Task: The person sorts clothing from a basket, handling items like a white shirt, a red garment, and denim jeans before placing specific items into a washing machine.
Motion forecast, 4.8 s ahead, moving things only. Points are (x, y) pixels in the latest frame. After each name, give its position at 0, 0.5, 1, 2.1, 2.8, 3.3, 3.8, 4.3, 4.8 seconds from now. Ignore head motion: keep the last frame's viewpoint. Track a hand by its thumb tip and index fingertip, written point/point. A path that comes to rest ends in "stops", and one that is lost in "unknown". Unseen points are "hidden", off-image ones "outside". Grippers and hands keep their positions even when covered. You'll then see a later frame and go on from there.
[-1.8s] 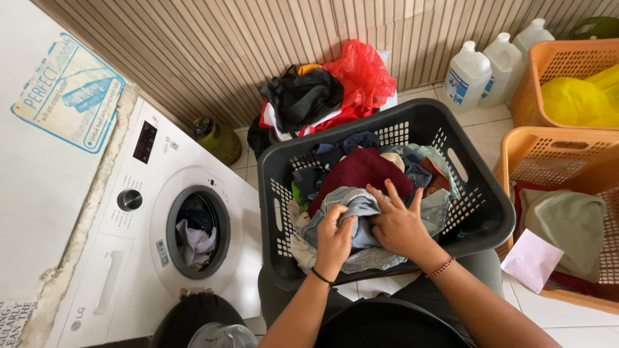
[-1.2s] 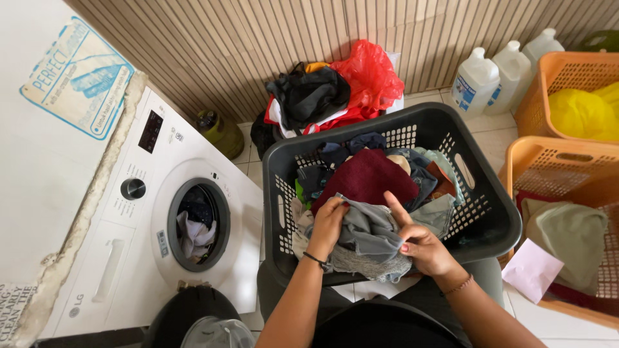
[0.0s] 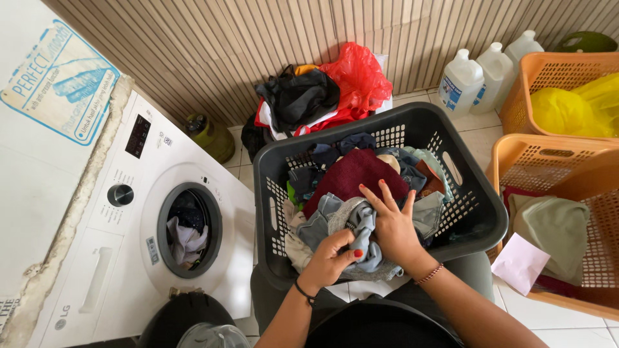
light grey-blue shorts with knit waistband: (350, 232) (365, 233) (364, 222) (369, 234) (367, 225) (370, 227) (375, 225) (397, 215) (372, 221)
left hand: (362, 253)/(352, 255) (341, 234)/(333, 207) (371, 245)/(357, 219) (378, 223)/(373, 213) (346, 188)/(346, 201) (348, 186)/(346, 203) (356, 188)/(367, 197) (360, 229)/(343, 225) (352, 226)/(349, 218)
right hand: (374, 233)/(378, 226) (389, 220)/(378, 216) (400, 207)/(388, 212) (396, 242)/(390, 238) (398, 234)/(407, 232) (407, 227)/(412, 225) (398, 250)/(407, 243) (454, 209)/(468, 188) (371, 228)/(371, 224)

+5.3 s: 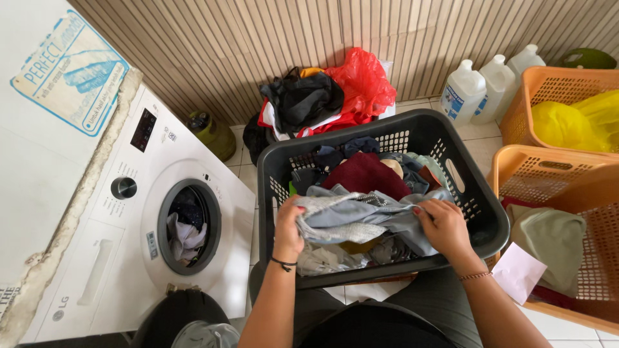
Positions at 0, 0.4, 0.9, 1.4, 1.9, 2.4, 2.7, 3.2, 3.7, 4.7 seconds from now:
light grey-blue shorts with knit waistband: (363, 217) (378, 217) (371, 226) (374, 227) (365, 223) (358, 220) (358, 220) (353, 220) (362, 234) (369, 227)
left hand: (299, 209)/(301, 197) (347, 221)/(344, 191) (329, 210)/(335, 201) (367, 233)/(355, 209) (348, 210)/(339, 214) (344, 214)/(338, 216) (341, 213)/(336, 214) (332, 214)/(327, 216) (329, 206)/(327, 207) (348, 230)/(343, 211)
right hand: (416, 210)/(416, 204) (370, 203)/(366, 190) (377, 208)/(380, 190) (372, 215)/(367, 202) (369, 218)/(370, 211) (364, 223)/(366, 221) (360, 225)/(367, 223) (356, 223)/(357, 220) (383, 229)/(385, 234) (397, 208)/(384, 194)

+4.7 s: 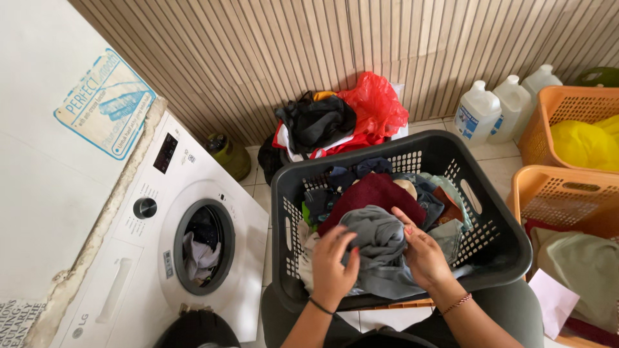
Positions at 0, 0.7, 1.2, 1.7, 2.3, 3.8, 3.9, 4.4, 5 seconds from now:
light grey-blue shorts with knit waistband: (377, 246) (357, 255) (357, 250) (364, 247) (395, 251) (362, 244) (362, 246) (360, 248) (381, 247)
left hand: (356, 249)/(350, 230) (339, 239)/(340, 237) (326, 229)/(333, 230) (341, 235)/(336, 229) (327, 256)/(325, 241) (316, 240)/(310, 238) (319, 244)/(314, 239) (316, 246)/(314, 238) (308, 242)/(307, 243)
right hand: (406, 227)/(392, 212) (364, 275)/(362, 262) (370, 257)/(372, 252) (377, 241)/(381, 238) (422, 219)/(411, 223) (398, 241)/(396, 233) (398, 239)/(398, 235) (409, 242)/(403, 233) (457, 209)/(463, 205)

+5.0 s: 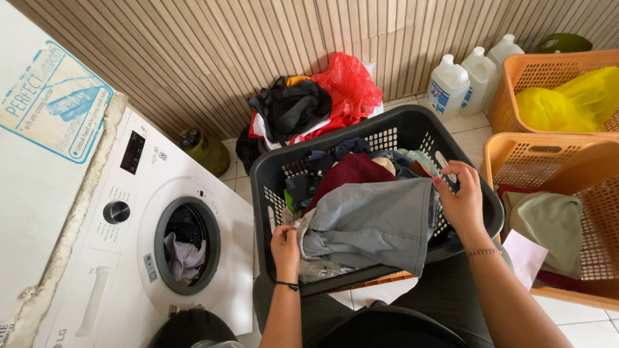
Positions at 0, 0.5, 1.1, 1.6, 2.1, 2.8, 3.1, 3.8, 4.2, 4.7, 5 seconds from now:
light grey-blue shorts with knit waistband: (368, 224) (361, 226) (370, 214) (384, 195) (395, 198) (384, 201) (377, 193) (360, 181) (329, 210) (334, 210) (325, 214)
left hand: (296, 227)/(295, 228) (314, 232)/(293, 219) (283, 217)/(289, 211) (332, 205)/(332, 190) (364, 213)/(355, 203) (332, 199)/(330, 185) (317, 163)/(324, 151) (324, 190)/(313, 157) (275, 238)/(279, 232) (310, 255)/(319, 238) (307, 272)/(314, 263)
right hand: (438, 180)/(444, 176) (409, 229)/(417, 230) (456, 178)/(461, 175) (401, 193)/(400, 177) (422, 208)/(413, 194) (433, 205)/(438, 183) (447, 194)/(440, 174) (437, 200)/(445, 167) (425, 211)/(419, 198) (370, 239)/(348, 200) (367, 251)/(332, 210)

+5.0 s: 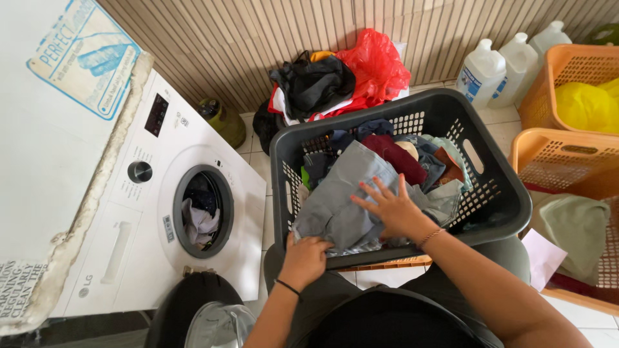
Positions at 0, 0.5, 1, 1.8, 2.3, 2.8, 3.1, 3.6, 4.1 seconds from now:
light grey-blue shorts with knit waistband: (346, 198) (341, 203) (343, 202) (268, 196) (216, 197) (215, 197) (213, 200) (204, 207) (204, 207)
left hand: (322, 253)/(329, 246) (334, 252)/(329, 241) (327, 242)/(333, 226) (268, 220)/(261, 204) (210, 202)/(204, 214) (202, 207)/(215, 198) (188, 203)/(193, 197) (219, 185)/(226, 182) (299, 206)/(284, 180)
right hand: (383, 240)/(353, 196) (373, 230)/(349, 205) (374, 190)/(363, 172) (363, 198)/(354, 193) (335, 221)/(341, 218) (327, 224)/(334, 221) unknown

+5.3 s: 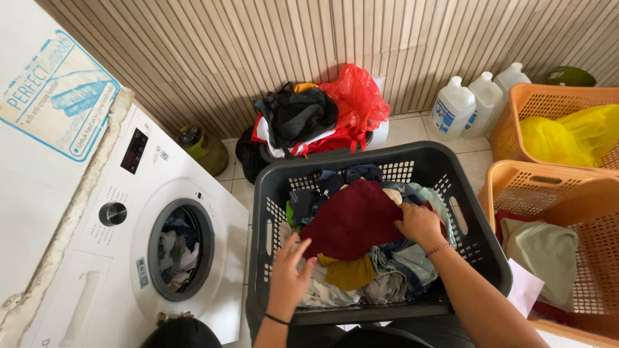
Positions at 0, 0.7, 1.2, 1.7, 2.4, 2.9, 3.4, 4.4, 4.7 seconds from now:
maroon knit garment: (353, 220) (334, 234) (344, 263) (342, 263) (343, 271) (329, 265) (335, 242) (324, 260) (337, 255)
left hand: (313, 258)/(307, 239) (323, 250)/(328, 245) (323, 259)/(319, 250) (331, 271)/(320, 251) (316, 258)/(323, 247) (316, 252)/(331, 247) (313, 257)/(303, 235) (298, 246)/(310, 234) (283, 241)/(293, 234)
right hand: (393, 220)/(401, 206) (346, 259)/(345, 241) (362, 241)/(355, 242) (364, 253)/(352, 246) (357, 248)/(349, 245) (349, 272)/(342, 259) (380, 228)/(374, 224) (352, 264)/(350, 253) (382, 232)/(382, 234)

